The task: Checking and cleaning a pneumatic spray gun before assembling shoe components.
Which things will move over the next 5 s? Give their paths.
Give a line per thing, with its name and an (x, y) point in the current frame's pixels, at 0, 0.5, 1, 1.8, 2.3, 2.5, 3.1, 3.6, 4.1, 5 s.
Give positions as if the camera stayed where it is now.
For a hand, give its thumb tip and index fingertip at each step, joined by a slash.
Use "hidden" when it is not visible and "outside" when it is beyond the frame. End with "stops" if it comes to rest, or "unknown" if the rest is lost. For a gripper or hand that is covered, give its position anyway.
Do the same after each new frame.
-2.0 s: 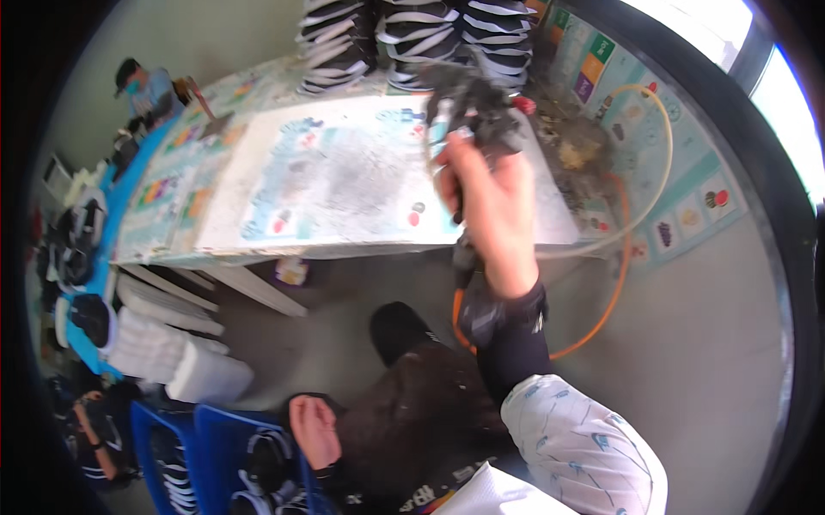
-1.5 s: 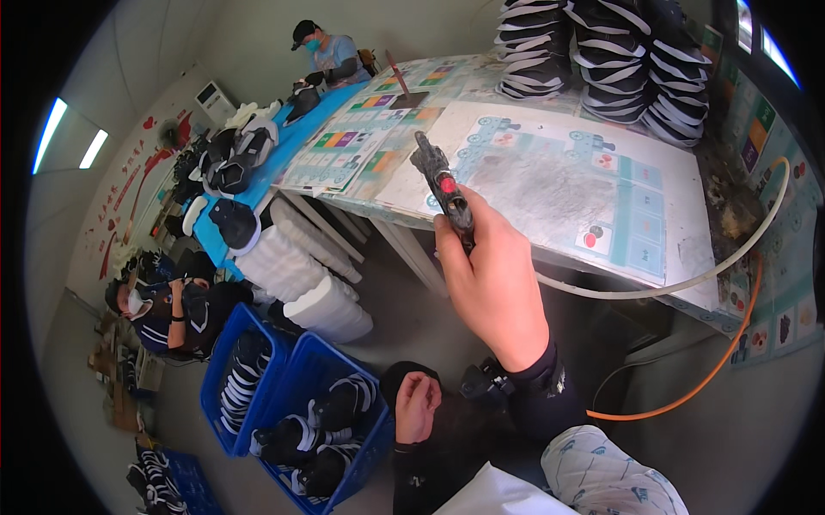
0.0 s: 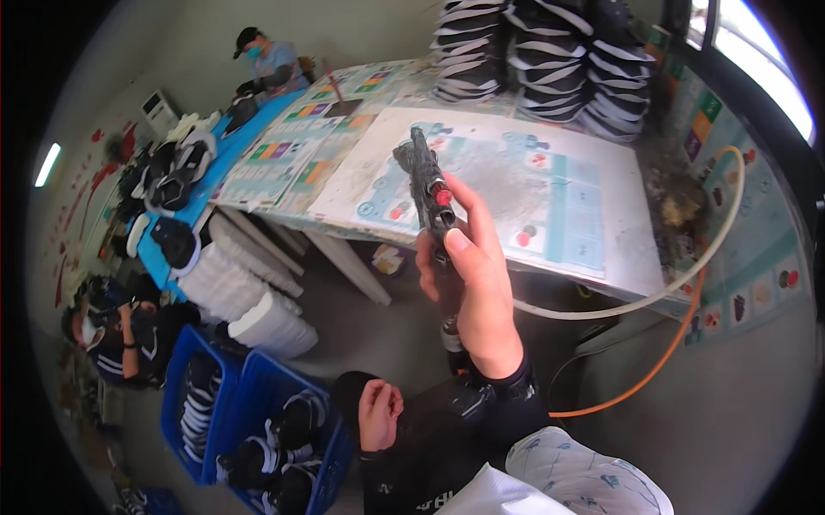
black pneumatic spray gun with hoses: (431, 193) (398, 208) (401, 201) (395, 204) (376, 219) (378, 219) (376, 228) (394, 237) (386, 260) (371, 268)
red adjustment knob with spring: hidden hidden hidden hidden hidden hidden hidden (372, 374) (358, 356) (350, 341)
left hand: (385, 383)/(388, 383) (390, 386)/(391, 388) (390, 388)/(390, 388) (390, 387)/(390, 387) (390, 388)/(390, 388) (391, 387)/(391, 387) (392, 388)/(392, 388) (361, 377)/(370, 352) (357, 365)/(361, 329) (350, 351)/(351, 315)
right hand: (459, 230)/(440, 176) (415, 240)/(410, 191) (418, 232)/(412, 189) (396, 243)/(418, 202) (374, 271)/(419, 197) (373, 270)/(417, 199) (373, 274)/(412, 211) (395, 285)/(424, 228) (412, 304)/(410, 253) (400, 314)/(402, 263)

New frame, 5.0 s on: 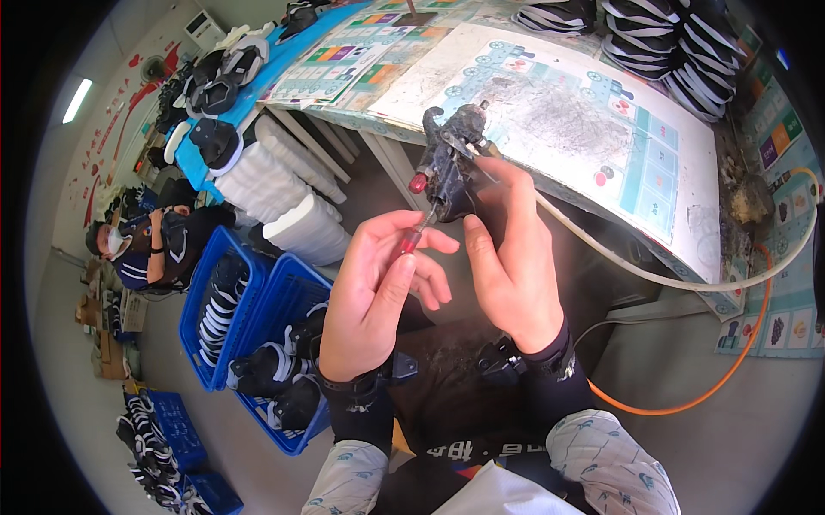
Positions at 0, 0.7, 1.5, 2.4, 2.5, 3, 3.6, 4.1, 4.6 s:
black pneumatic spray gun with hoses: (450, 161) (449, 163) (447, 171) (454, 166) (454, 167) (460, 168) (460, 168) (465, 167) (469, 171)
red adjustment knob with spring: (411, 241) (406, 244) (415, 230) (419, 221) (417, 220) (421, 219) (420, 221) (420, 218) (429, 220)
left hand: (410, 252)/(418, 211) (406, 253)/(412, 215) (417, 236)/(409, 216) (420, 229)/(408, 208) (419, 228)/(404, 206) (420, 228)/(409, 204) (422, 229)/(409, 206) (423, 223)/(410, 199) (427, 227)/(421, 203)
right hand: (475, 220)/(487, 162) (474, 221)/(488, 165) (469, 227)/(480, 171) (469, 226)/(481, 184) (470, 228)/(481, 193) (472, 229)/(482, 206) stops

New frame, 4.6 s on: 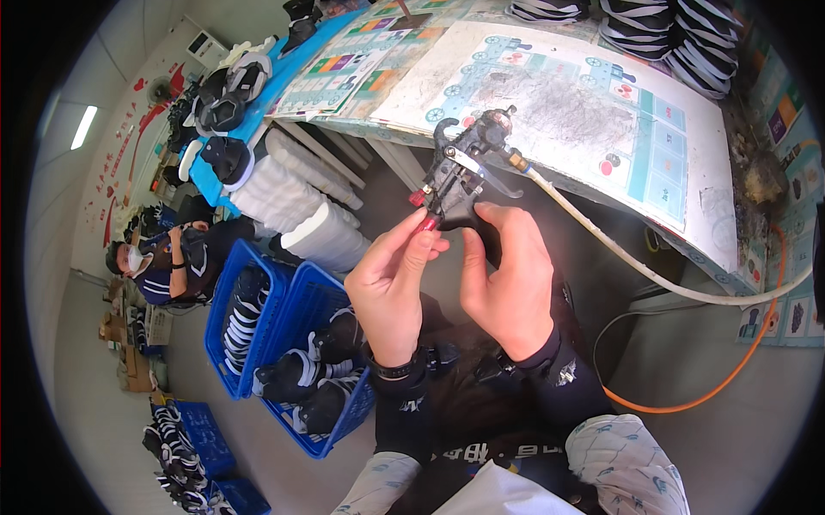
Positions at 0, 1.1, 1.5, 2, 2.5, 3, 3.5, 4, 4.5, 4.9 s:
black pneumatic spray gun with hoses: (462, 173) (460, 171) (463, 171) (470, 165) (464, 174) (461, 183) (473, 214) (503, 240) (492, 271) (479, 289)
red adjustment knob with spring: (427, 224) (425, 228) (430, 224) (433, 217) (429, 226) (433, 235) (455, 263) (473, 287) (457, 335) (451, 337)
left hand: (425, 231)/(418, 207) (432, 236)/(416, 220) (422, 234)/(419, 214) (425, 225)/(422, 206) (430, 231)/(418, 216) (435, 238)/(437, 230) (461, 239)/(470, 257) (485, 281)/(492, 268) (461, 303)/(470, 299) (466, 329)/(471, 318)
right hand: (477, 230)/(482, 208) (478, 232)/(486, 210) (478, 231)/(485, 209) (479, 226)/(487, 204) (476, 231)/(484, 211) (479, 236)/(488, 215) (489, 262)/(495, 239) (506, 269)/(501, 287) (493, 316)/(495, 320) (480, 333)/(478, 333)

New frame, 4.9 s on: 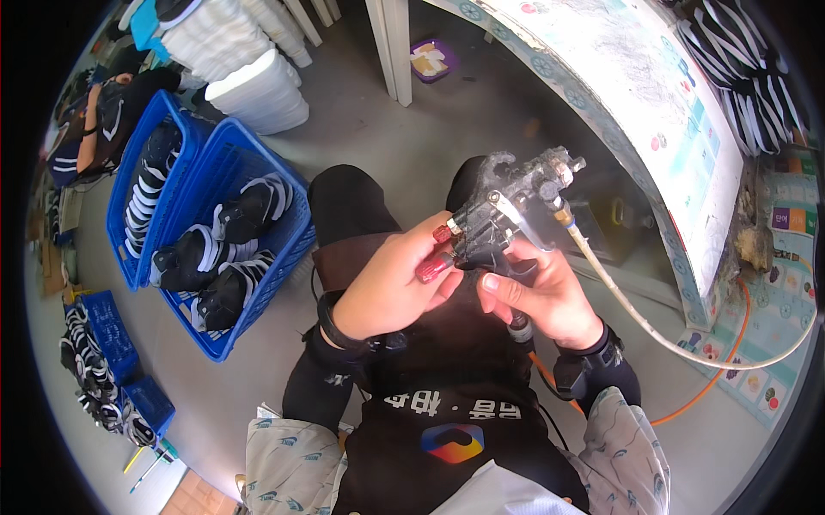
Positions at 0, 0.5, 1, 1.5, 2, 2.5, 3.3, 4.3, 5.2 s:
black pneumatic spray gun with hoses: (498, 216) (505, 214) (514, 231) (516, 224) (517, 227) (524, 228) (518, 214) hidden (512, 189)
red adjustment knob with spring: (432, 267) (437, 264) (449, 277) (456, 277) (451, 268) (450, 262) hidden (448, 219) (453, 223)
left hand: (456, 261)/(465, 247) (464, 293)/(445, 301) (451, 286)/(451, 284) (457, 292)/(454, 290) (449, 277)/(453, 262) (447, 271)/(455, 246) (438, 253)/(452, 222) (447, 225)/(442, 207) (446, 218)/(448, 243)
right hand: (485, 277)/(479, 275) (487, 270)/(483, 279) (506, 298)/(469, 279) (507, 277)/(491, 311) (506, 263)/(487, 302) (495, 267)/(480, 302) (490, 245)/(474, 286) unknown

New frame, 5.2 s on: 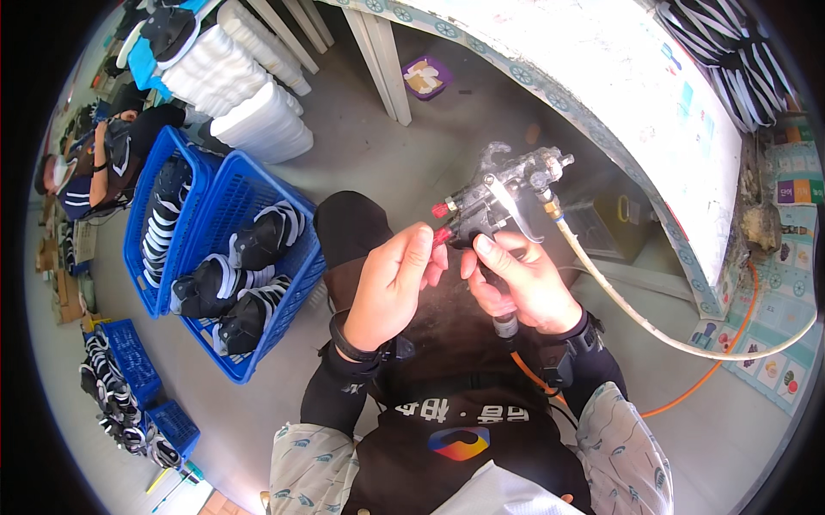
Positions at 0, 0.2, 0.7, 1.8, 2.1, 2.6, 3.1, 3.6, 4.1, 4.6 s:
left hand: (433, 233)/(439, 256) (436, 231)/(436, 240) (443, 232)/(425, 225) (438, 231)/(427, 225) (420, 234)/(417, 209) (436, 239)/(454, 216) (438, 240)/(457, 217) (426, 222)/(442, 258) (431, 226)/(443, 249) (432, 230)/(448, 253)

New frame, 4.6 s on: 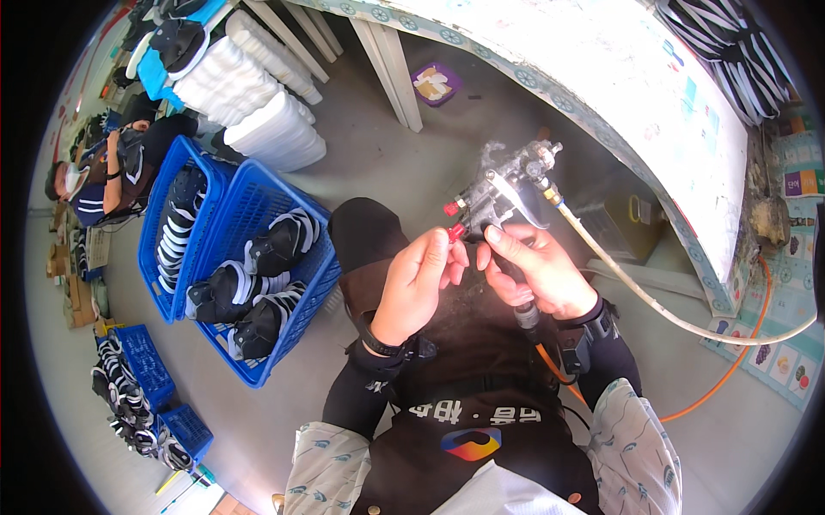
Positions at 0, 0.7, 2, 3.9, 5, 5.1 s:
left hand: (444, 232)/(460, 254) (457, 233)/(450, 230) (448, 231)/(453, 238) (451, 230)/(449, 237) (454, 225)/(455, 236) (458, 226)/(453, 231)

